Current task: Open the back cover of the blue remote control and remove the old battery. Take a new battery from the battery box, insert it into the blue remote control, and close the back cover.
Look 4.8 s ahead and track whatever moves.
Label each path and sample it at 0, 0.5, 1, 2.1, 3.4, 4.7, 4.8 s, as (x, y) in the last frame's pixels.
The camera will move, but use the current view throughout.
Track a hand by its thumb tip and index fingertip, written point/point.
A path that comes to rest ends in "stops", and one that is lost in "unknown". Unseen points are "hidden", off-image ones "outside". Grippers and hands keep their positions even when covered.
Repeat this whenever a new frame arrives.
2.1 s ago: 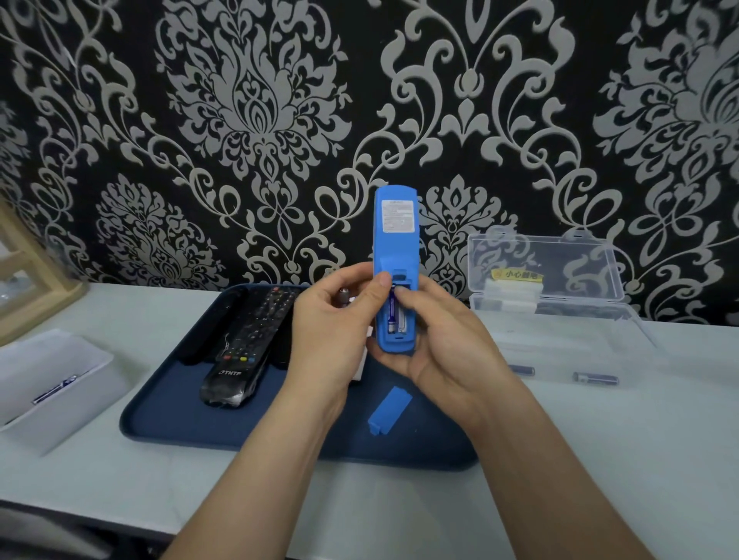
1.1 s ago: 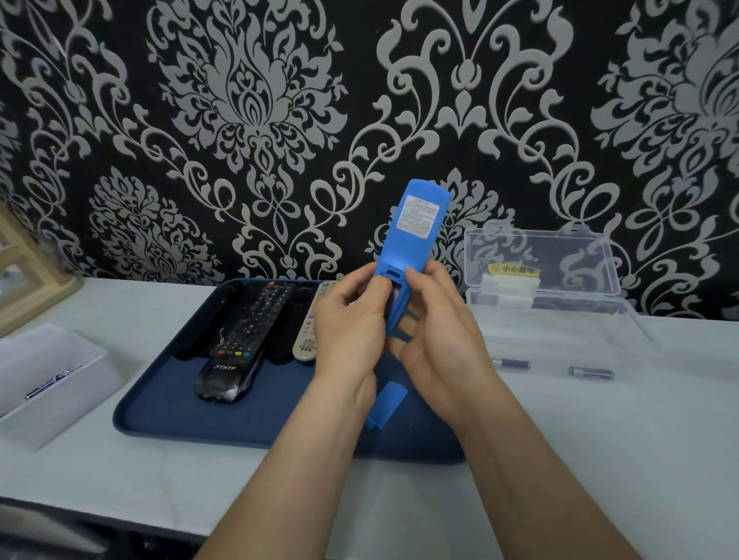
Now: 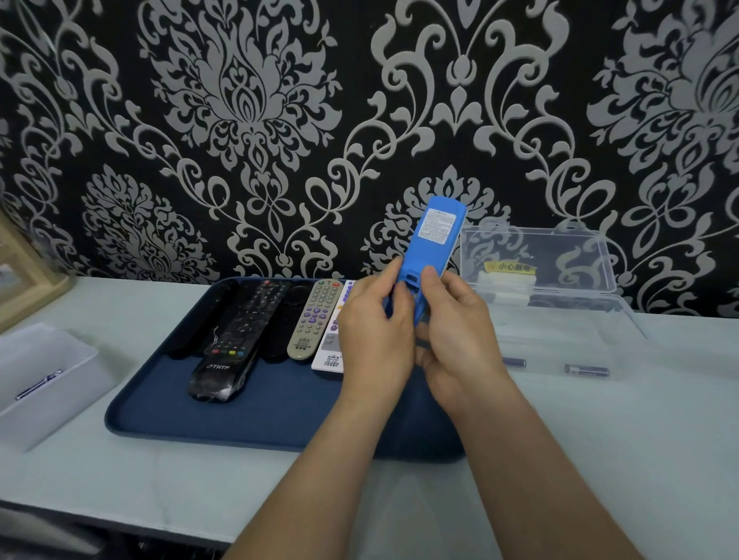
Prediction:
blue remote control: (425, 261) (427, 270) (413, 280) (168, 321) (573, 282) (608, 271) (610, 252)
new purple battery: (587, 369) (587, 369) (587, 369) hidden hidden hidden (559, 284)
left hand: (402, 278)/(406, 249) (385, 273)/(391, 278) (350, 285)/(355, 272) (66, 315)/(80, 308) (533, 368)/(513, 359) (560, 294)/(571, 316) (513, 283)/(543, 297)
right hand: (423, 267)/(405, 259) (425, 270)/(405, 265) (427, 268)/(394, 275) (172, 333)/(145, 320) (577, 288)/(583, 319) (612, 282)/(610, 312) (604, 266)/(605, 295)

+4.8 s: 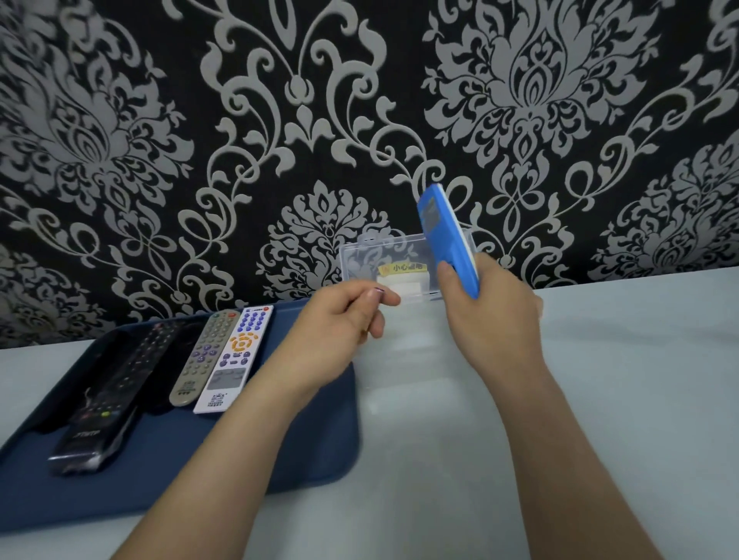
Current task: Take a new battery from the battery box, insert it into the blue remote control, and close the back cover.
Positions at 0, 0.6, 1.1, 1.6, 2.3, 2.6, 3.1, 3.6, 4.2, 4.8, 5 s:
blue remote control: (450, 247) (278, 281) (268, 278) (267, 272) (245, 275) (268, 261) (251, 271) (246, 291) (253, 289) (259, 291) (251, 290)
new purple battery: (378, 292) (221, 334) (159, 318) (218, 317) (201, 318) (217, 306) (211, 319) (216, 322) (232, 319) (241, 327) (233, 327)
new purple battery: hidden hidden hidden (262, 324) (220, 325) (252, 325) (240, 313) hidden hidden (257, 296) (268, 301)
left hand: (371, 290)/(399, 299) (257, 301)/(272, 304) (193, 292)/(219, 288) (280, 321)/(271, 293) (269, 331)/(241, 320) (283, 312)/(267, 289) (267, 327)/(239, 294) (248, 314)/(240, 294) (233, 309)/(250, 293) (211, 296)/(225, 284) (236, 305)/(224, 293)
right hand: (447, 260)/(454, 287) (257, 295)/(258, 300) (284, 262)/(247, 289) (296, 261)/(253, 277) (276, 274)/(233, 291) (295, 265)/(257, 273) (276, 275)/(236, 279) (245, 311)/(227, 298) (268, 310)/(242, 291) (275, 301)/(247, 289) (276, 293)/(242, 291)

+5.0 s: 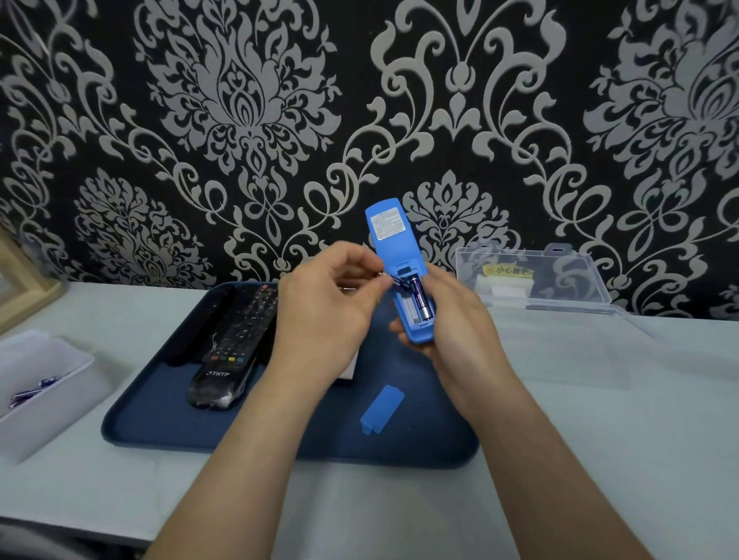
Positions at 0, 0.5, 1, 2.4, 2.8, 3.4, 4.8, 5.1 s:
blue remote control: (402, 268) (404, 264) (399, 291) (405, 291) (393, 283) (397, 275) (377, 279) (377, 279)
blue battery cover: (382, 410) (382, 410) (382, 410) (378, 365) (384, 346) (365, 295) (376, 313) (378, 312)
new purple battery: (421, 299) (422, 296) (417, 306) (419, 306) (405, 305) (410, 300) (397, 307) (398, 306)
new purple battery: (396, 282) (411, 301) (409, 306) (410, 308) (395, 306) (399, 301) hidden hidden
left hand: (388, 279)/(387, 266) (406, 283)/(405, 266) (375, 316)/(403, 294) (356, 376)/(383, 369) (387, 324)/(381, 293) (362, 308)/(373, 283) (374, 302)/(387, 281) (376, 299)/(387, 280)
right hand: (421, 274)/(398, 267) (422, 273)/(394, 262) (402, 316)/(387, 289) (406, 309)/(404, 279) (381, 315)/(390, 272) (412, 271)/(381, 271) (396, 281)/(370, 270) (400, 280)/(371, 271)

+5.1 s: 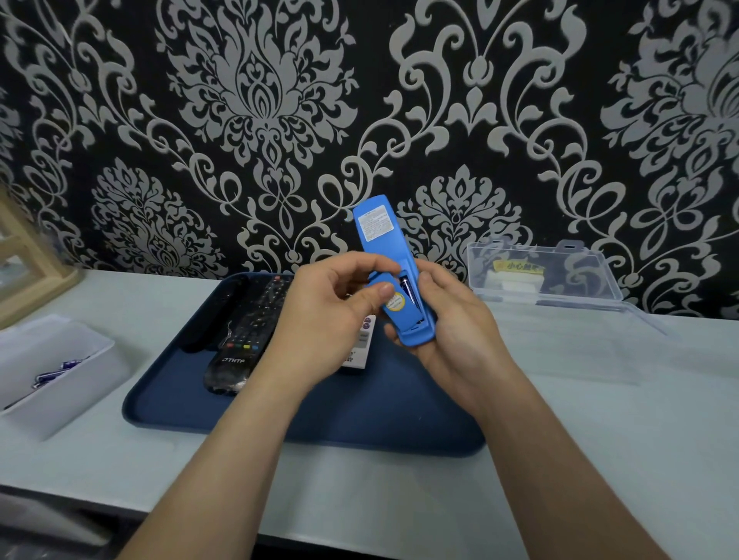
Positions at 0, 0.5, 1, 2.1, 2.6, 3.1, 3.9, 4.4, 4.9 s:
blue remote control: (395, 269) (388, 270) (400, 265) (410, 294) (401, 322) (399, 296) (391, 311) stops
blue battery cover: (395, 301) (397, 306) (408, 294) hidden hidden hidden hidden hidden hidden
clear plastic box with hinged lid: (562, 333) (562, 333) (562, 333) (562, 333) (562, 333) (562, 333) (585, 321) (567, 331) (572, 331)
left hand: (392, 289)/(404, 270) (392, 292)/(409, 269) (412, 295)/(406, 251) (412, 307)/(405, 299) (420, 366)/(401, 345) (424, 317)/(402, 308) (510, 229)/(513, 259) (540, 338)/(533, 318) (523, 340)/(528, 310)
right hand: (415, 271)/(387, 262) (411, 275)/(381, 267) (424, 269)/(392, 255) (402, 296)/(390, 314) (412, 330)/(410, 335) (480, 321)/(482, 291) (511, 326)/(491, 311) (592, 334)/(580, 318) (592, 358)/(587, 317)

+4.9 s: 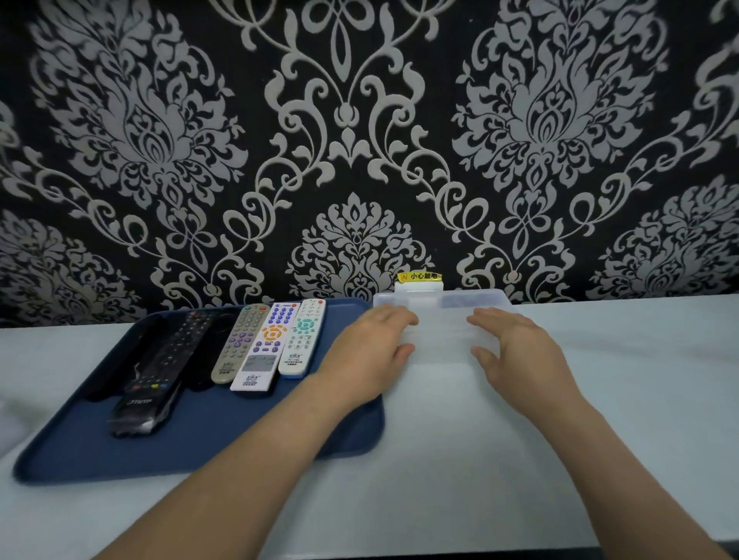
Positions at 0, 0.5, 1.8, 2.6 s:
clear plastic box with hinged lid: (443, 328) (427, 333) stops
small white plastic box: outside outside outside (44, 371)
left hand: (412, 342)/(416, 315) (124, 352)/(125, 328) outside (35, 380)/(31, 346)
right hand: (471, 349)/(465, 314) (219, 364)/(203, 336) (10, 464)/outside (74, 423)/(58, 376)

